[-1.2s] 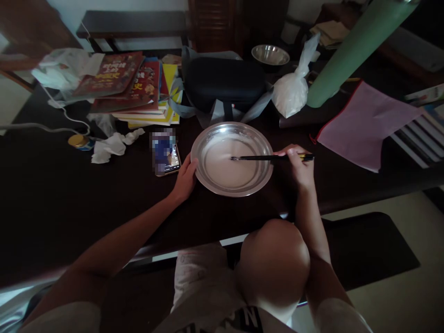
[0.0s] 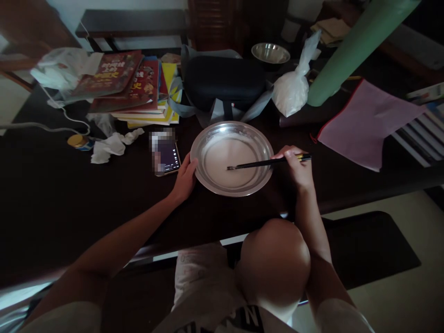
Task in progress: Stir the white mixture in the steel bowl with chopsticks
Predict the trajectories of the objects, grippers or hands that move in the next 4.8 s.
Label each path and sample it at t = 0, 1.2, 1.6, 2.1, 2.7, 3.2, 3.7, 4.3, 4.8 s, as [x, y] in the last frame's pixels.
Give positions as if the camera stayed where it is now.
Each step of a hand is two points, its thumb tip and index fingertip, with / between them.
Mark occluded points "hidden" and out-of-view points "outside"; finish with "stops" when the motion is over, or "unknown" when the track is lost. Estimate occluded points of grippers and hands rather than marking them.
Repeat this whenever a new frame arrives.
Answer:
pair of black chopsticks: [269, 163] [276, 157] [275, 161] [271, 157] [268, 159] [276, 159] [269, 158] [268, 160] [277, 158]

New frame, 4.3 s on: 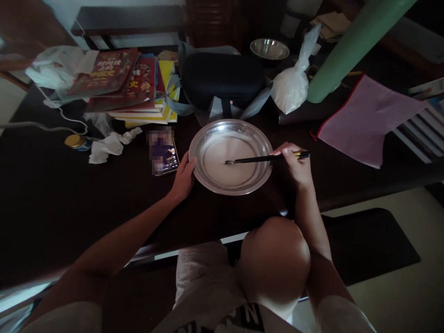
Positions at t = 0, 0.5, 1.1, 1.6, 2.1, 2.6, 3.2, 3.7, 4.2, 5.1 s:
right hand: [282, 148]/[276, 155] [291, 143]/[281, 154] [288, 144]/[279, 153] [282, 149]/[275, 156] [288, 144]/[279, 155] [285, 147]/[277, 155] [286, 146]/[278, 155] [283, 149]/[276, 156] [289, 144]/[280, 154] [288, 145]/[279, 154]

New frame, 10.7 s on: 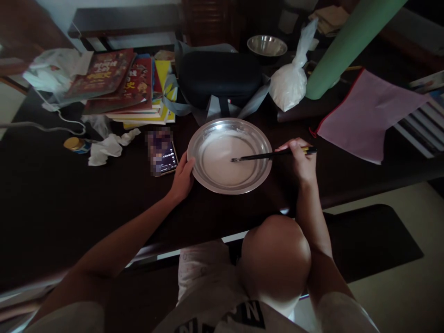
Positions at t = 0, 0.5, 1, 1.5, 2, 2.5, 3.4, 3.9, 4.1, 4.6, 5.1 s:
pair of black chopsticks: [274, 154] [267, 156] [272, 158] [270, 154] [267, 159] [273, 154] [269, 155] [269, 158] [273, 154] [266, 158] [274, 157]
right hand: [288, 142]/[279, 151] [281, 147]/[275, 155] [286, 143]/[278, 153] [284, 144]/[277, 153] [281, 146]/[275, 155] [288, 142]/[279, 151] [283, 145]/[277, 154] [283, 144]/[276, 155] [286, 142]/[279, 153] [280, 147]/[274, 155] [286, 142]/[279, 153]

